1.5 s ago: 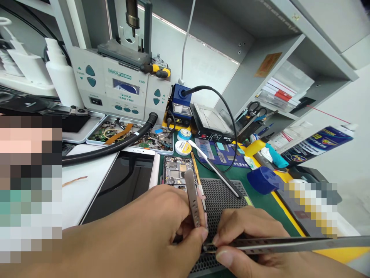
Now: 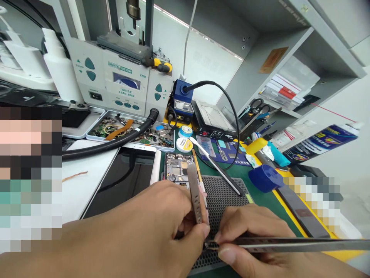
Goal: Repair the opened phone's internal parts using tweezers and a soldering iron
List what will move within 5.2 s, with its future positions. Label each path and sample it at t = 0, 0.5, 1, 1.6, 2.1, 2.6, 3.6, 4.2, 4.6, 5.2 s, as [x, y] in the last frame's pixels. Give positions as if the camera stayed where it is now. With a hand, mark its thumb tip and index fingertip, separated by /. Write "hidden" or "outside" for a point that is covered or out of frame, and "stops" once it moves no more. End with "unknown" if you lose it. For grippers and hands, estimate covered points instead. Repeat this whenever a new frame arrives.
metal tweezers with perforated grip: [280, 245] [281, 246] [281, 248] [281, 252] [282, 251] [282, 251] [280, 254] stops
left hand: [201, 220]/[190, 250] [203, 221]/[193, 247] [203, 221]/[198, 244] [202, 218]/[201, 237] stops

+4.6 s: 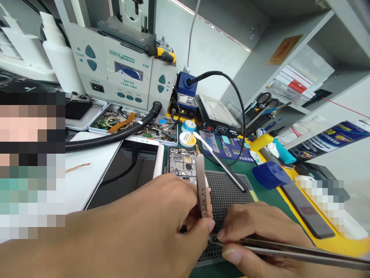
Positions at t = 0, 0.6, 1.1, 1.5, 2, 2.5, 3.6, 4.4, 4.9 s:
metal tweezers with perforated grip: [289, 253] [288, 253] [281, 251] [281, 245] [288, 247] [295, 242] [294, 242] [288, 249] [289, 250]
left hand: [208, 215]/[205, 233] [208, 214]/[204, 232] [206, 215]/[202, 233] [206, 210]/[198, 231] [203, 216]/[202, 239] [200, 218]/[208, 232] stops
right hand: [223, 254]/[226, 250] [221, 253]/[224, 249] [222, 256]/[224, 248] [222, 246]/[226, 248] [221, 252]/[222, 247] [223, 250]/[221, 246] [222, 253]/[222, 246] [221, 249]/[217, 248] [221, 252]/[218, 248]

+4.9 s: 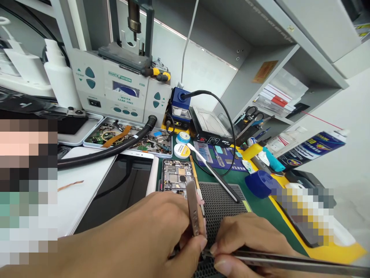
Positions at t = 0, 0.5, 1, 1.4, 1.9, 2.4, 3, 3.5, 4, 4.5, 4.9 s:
metal tweezers with perforated grip: [194, 212] [193, 213] [194, 213] [195, 212] [199, 209] [203, 210] [203, 209] [203, 209] [205, 209] stops
metal tweezers with perforated grip: [277, 261] [278, 262] [278, 262] [277, 262] [275, 265] [271, 264] [270, 264] [270, 263] [267, 263] stops
left hand: [194, 231]/[199, 250] [208, 232]/[206, 240] [196, 233]/[200, 252] [196, 227]/[199, 238] [202, 228]/[198, 237] [202, 230]/[199, 230] [201, 230]/[198, 235] [199, 227]/[190, 253] [203, 228]/[200, 229] [201, 228]/[201, 229] [200, 225]/[196, 232]
right hand: [215, 268]/[212, 265] [216, 268]/[212, 265] [216, 269]/[211, 266] [216, 267]/[212, 266] [217, 274]/[215, 268] [217, 271]/[219, 268] [215, 265]/[218, 264] [215, 269]/[219, 270] [216, 265]/[219, 270] [214, 265]/[218, 267] [219, 271]/[222, 274]

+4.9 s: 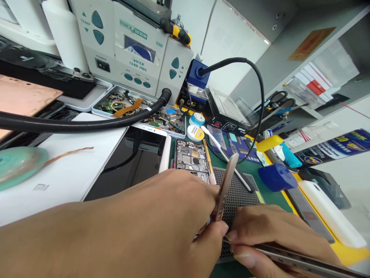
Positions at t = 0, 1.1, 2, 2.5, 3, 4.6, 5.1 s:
metal tweezers with perforated grip: [224, 193] [228, 191] [230, 186] [239, 181] [239, 182] [243, 176] [241, 176]
metal tweezers with perforated grip: [299, 263] [294, 260] [290, 257] [284, 254] stops
left hand: [219, 211]/[211, 216] [211, 215]/[215, 231] [216, 213]/[210, 238] [217, 216]/[216, 227] [227, 217]/[219, 233] [218, 216]/[214, 241] unknown
right hand: [238, 258]/[242, 262] [231, 252]/[235, 251] [232, 244]/[237, 249] [230, 243]/[232, 245] [232, 246]/[231, 246] [231, 249]/[229, 243] [232, 249]/[229, 242]

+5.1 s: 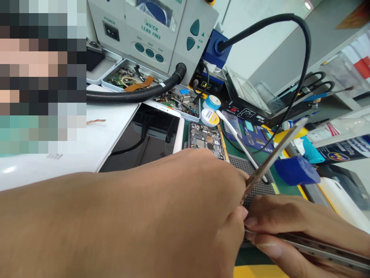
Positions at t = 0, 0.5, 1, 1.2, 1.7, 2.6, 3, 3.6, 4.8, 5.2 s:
metal tweezers with perforated grip: [269, 163] [267, 162] [255, 164] [248, 171] [229, 183] [219, 177] [238, 188] [226, 190] [217, 190] [214, 189]
metal tweezers with perforated grip: [317, 249] [316, 249] [317, 249] [321, 247] [351, 244] [315, 208] [308, 214] [320, 218] [308, 216] [309, 216]
right hand: [249, 237]/[247, 231] [250, 239]/[250, 235] [248, 240]/[251, 237] [245, 233]/[253, 241] [248, 231]/[250, 235] [265, 245]/[256, 217] [254, 265]/[240, 227] [257, 266]/[245, 233] [248, 238]/[243, 230] [248, 239]/[241, 230]

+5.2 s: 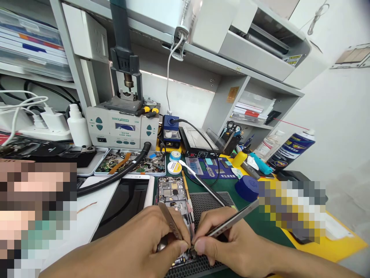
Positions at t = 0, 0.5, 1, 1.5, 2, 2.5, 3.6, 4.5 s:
metal tweezers with perforated grip: [228, 223] [228, 227] [228, 225] [229, 227] [230, 227] [229, 229] [231, 231] [235, 236]
left hand: [183, 240]/[187, 255] [182, 242]/[190, 255] [181, 241]/[193, 252] [180, 243]/[188, 248] [190, 243]/[193, 242] [181, 238]/[189, 249] [186, 241]/[188, 242] [185, 240]/[192, 248]

